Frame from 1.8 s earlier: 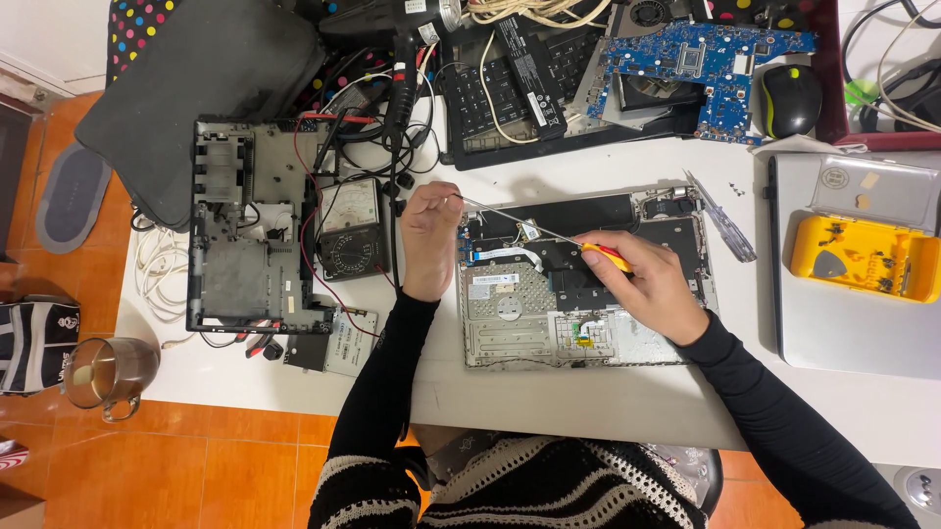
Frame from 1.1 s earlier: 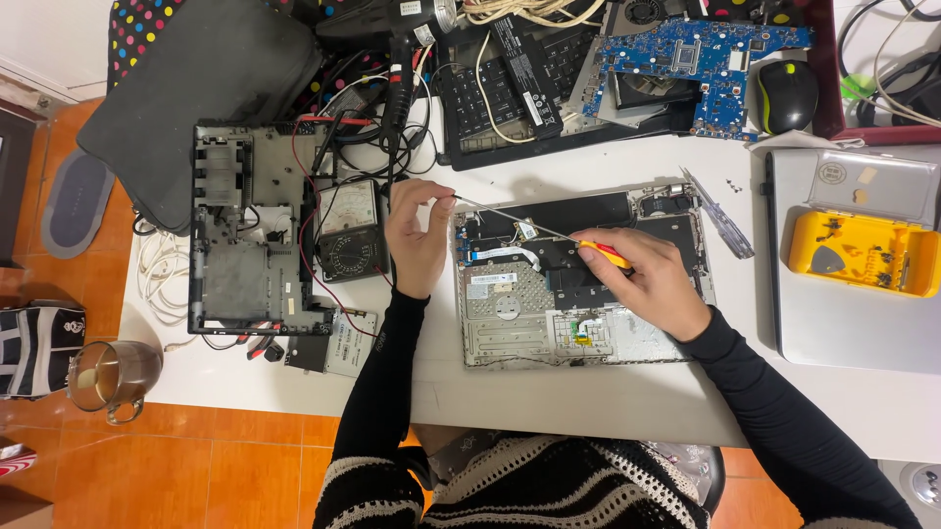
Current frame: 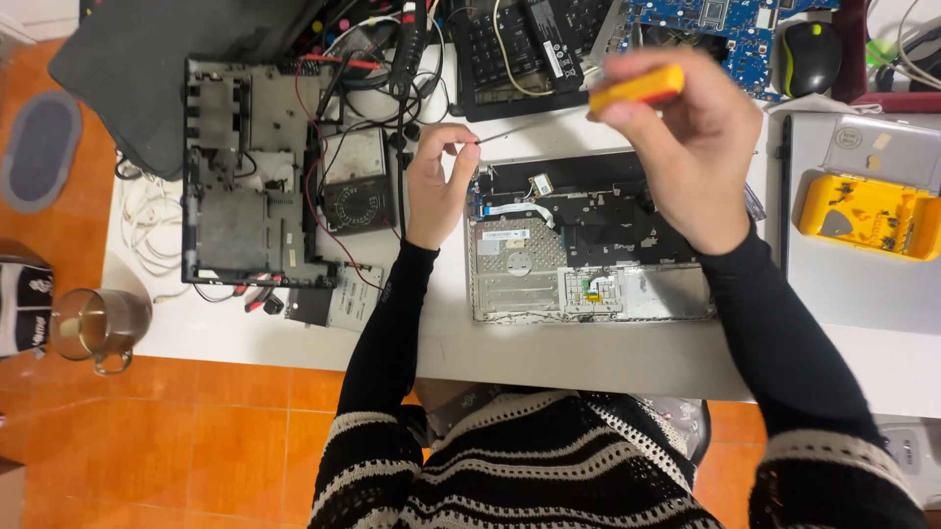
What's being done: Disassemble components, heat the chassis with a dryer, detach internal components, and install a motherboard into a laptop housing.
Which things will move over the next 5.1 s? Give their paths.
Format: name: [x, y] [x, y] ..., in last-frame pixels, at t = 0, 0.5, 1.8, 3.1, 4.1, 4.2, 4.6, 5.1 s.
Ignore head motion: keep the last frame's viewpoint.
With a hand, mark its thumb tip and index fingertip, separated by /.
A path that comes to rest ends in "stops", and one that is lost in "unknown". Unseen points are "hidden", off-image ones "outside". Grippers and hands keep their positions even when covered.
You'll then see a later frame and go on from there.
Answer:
yellow and red screwdriver: [591, 103] [519, 83] [478, 121] [461, 130] [447, 140] [448, 129] [454, 131] [459, 142]
left hand: [475, 148]/[472, 143] [487, 161]/[480, 157] [484, 223]/[484, 175] [483, 212]/[477, 188] [474, 212]/[470, 190] [474, 212]/[470, 188] [473, 214]/[469, 187] [474, 219]/[467, 181]
right hand: [606, 109]/[616, 74] [530, 76]/[544, 28] [465, 127]/[470, 85] [456, 145]/[430, 101] [444, 153]/[420, 123] [454, 142]/[422, 115] [453, 144]/[427, 113] [452, 150]/[439, 130]

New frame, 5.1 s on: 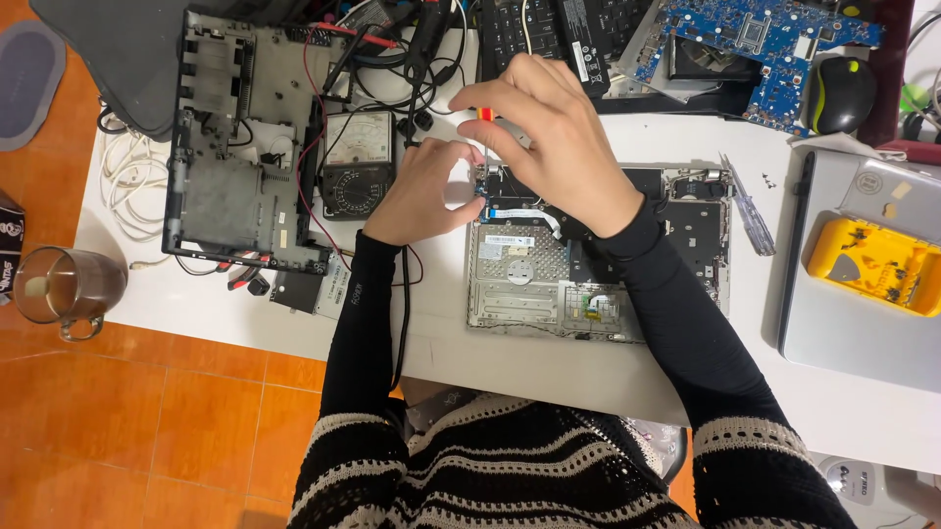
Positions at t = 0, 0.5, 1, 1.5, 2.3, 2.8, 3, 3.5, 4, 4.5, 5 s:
yellow and red screwdriver: [485, 121] [482, 123] [479, 118] [460, 143] [472, 142] [482, 137] [476, 145] [498, 125] [713, 107] [837, 137] [718, 147]
left hand: [479, 205]/[477, 165] [484, 204]/[479, 163] [487, 201]/[482, 158] [485, 203]/[479, 156] [504, 199]/[502, 164] [503, 199]/[498, 158] [501, 203]/[500, 169] [495, 209]/[495, 168] [498, 211]/[500, 168] [511, 211]/[509, 166] [530, 199]/[527, 189]
right hand: [477, 128]/[465, 104] [487, 134]/[454, 105] [497, 128]/[459, 97] [469, 182]/[448, 124] [499, 159]/[469, 120] [501, 141]/[473, 118] [492, 149]/[460, 118] [485, 136]/[473, 93] [771, 99]/[794, 74] [927, 140]/[911, 149] [762, 153]/[791, 154]

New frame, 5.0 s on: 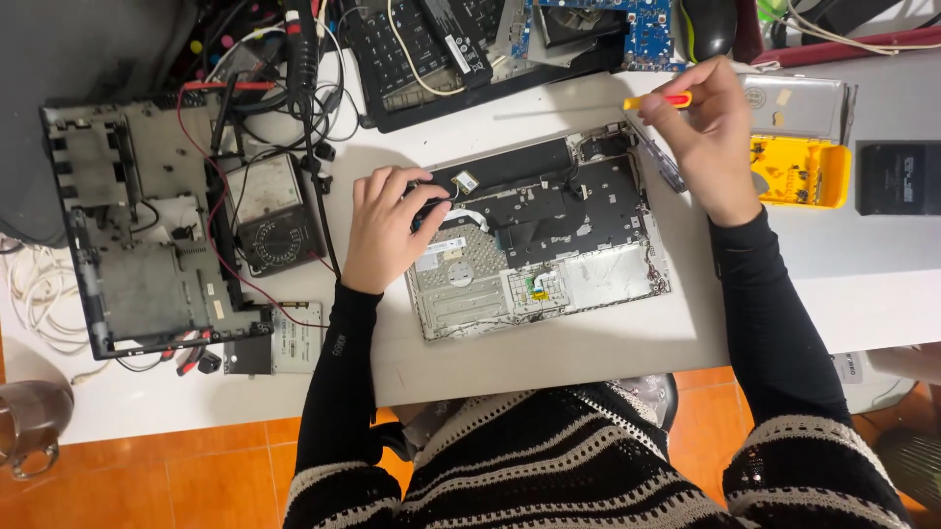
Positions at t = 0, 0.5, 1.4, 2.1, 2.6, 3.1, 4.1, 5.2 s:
yellow and red screwdriver: [610, 106] [584, 112] [563, 105] [550, 102] stops
blue motherboard with fan: [625, 18] [625, 18] [625, 18] [625, 18] [625, 18] [625, 18] outside outside
short cable with white connector: [463, 182] [422, 153] [425, 150] [426, 147] [425, 148] [422, 147] [419, 155] [420, 145]
left hand: [446, 207]/[439, 198] [410, 178]/[401, 175] [409, 177]/[401, 167] [409, 175]/[400, 161] [409, 174]/[401, 167] [409, 175]/[401, 175] stops
right hand: [650, 102]/[677, 96] [620, 128]/[623, 105] [644, 135]/[615, 110] [657, 142]/[615, 105] [654, 137]/[619, 105] [647, 119]/[636, 99] [624, 8]/outside outside

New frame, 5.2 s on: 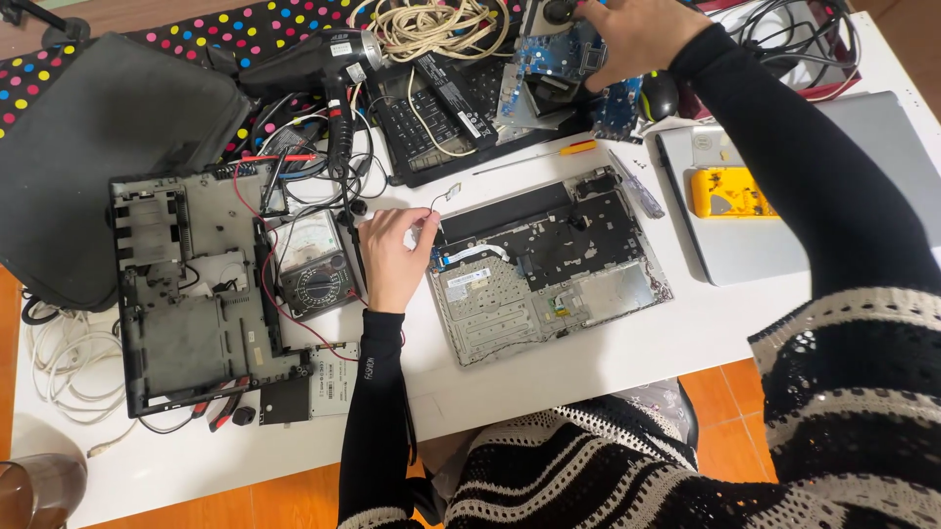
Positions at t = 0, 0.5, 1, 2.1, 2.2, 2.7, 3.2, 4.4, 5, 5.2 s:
blue motherboard with fan: [585, 59] [590, 116] [574, 180] [629, 237] [617, 238] [714, 226] [727, 233] [571, 254] [566, 265] [562, 266]
short cable with white connector: [450, 193] [459, 206] hidden [489, 236] [489, 236] [489, 236] [489, 236] [480, 233] [480, 232] [488, 235]
left hand: [437, 218]/[429, 219] [443, 224]/[434, 223] [497, 254]/[494, 220] [462, 245]/[510, 238] [448, 242]/[514, 244] [485, 273]/[474, 237] [470, 255]/[469, 245] [458, 249]/[451, 242] stops
right hand: [594, 87]/[588, 11] [595, 150]/[636, 43] [574, 233]/[648, 138] [655, 263]/[577, 209] [645, 262]/[585, 211] [741, 253]/[731, 215] [755, 259]/[742, 268] [576, 266]/[582, 254] [576, 274]/[578, 265] [573, 275]/[575, 271]

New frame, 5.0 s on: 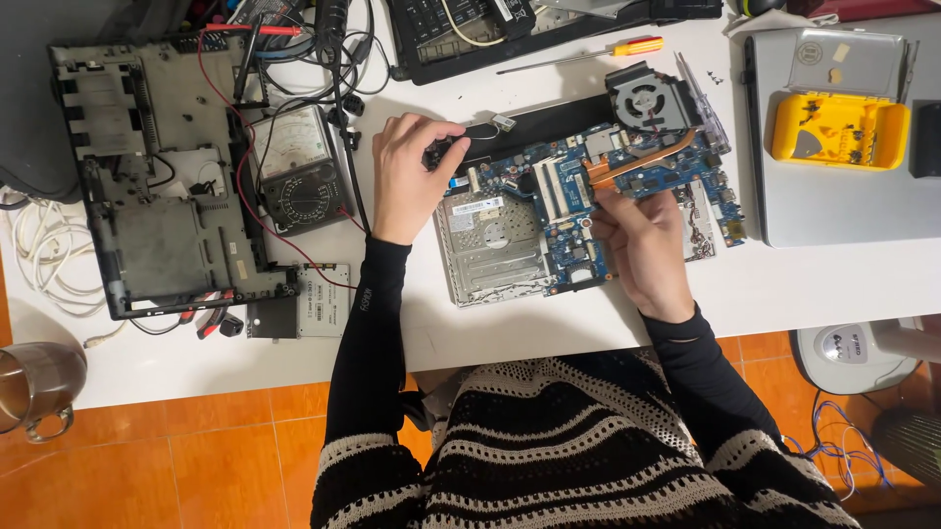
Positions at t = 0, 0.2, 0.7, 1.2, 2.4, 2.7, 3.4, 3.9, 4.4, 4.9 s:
blue motherboard with fan: [600, 179] [595, 180] [617, 180] [608, 185] [612, 183] [613, 180] [614, 174] [620, 167] [618, 146] [617, 139]
left hand: [466, 144]/[460, 136] [474, 148]/[464, 127] [506, 180]/[494, 143] [482, 149]/[489, 139] [484, 156]/[493, 132] [516, 198]/[503, 158] [509, 179]/[500, 160] [506, 183]/[501, 160] [499, 176]/[500, 156] [497, 170]/[496, 152]
right hand: [611, 193]/[616, 182] [607, 194]/[610, 188] [626, 193]/[616, 193] [622, 198]/[624, 192] [633, 197]/[636, 189] [632, 196]/[634, 186] [664, 188]/[653, 191] [667, 179]/[664, 173] [686, 167]/[688, 141] [707, 106]/[722, 62]

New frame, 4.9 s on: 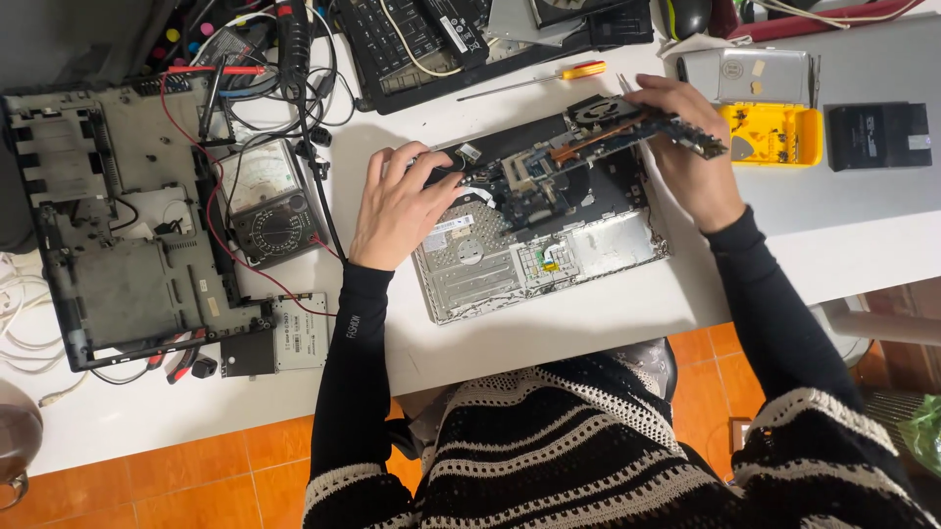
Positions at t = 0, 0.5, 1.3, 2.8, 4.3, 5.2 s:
blue motherboard with fan: [566, 159] [566, 113] [556, 109] [541, 114] [541, 102] [532, 113]
left hand: [459, 195]/[456, 178] [453, 180]/[446, 170] [467, 179]/[452, 149] [462, 154]/[455, 151] [461, 150]/[447, 141] [463, 154]/[447, 146]
right hand: [642, 124]/[649, 86] [618, 93]/[633, 75] [622, 90]/[635, 76] [507, 236]/[499, 200] [495, 166]/[494, 147] [486, 157]/[495, 150]

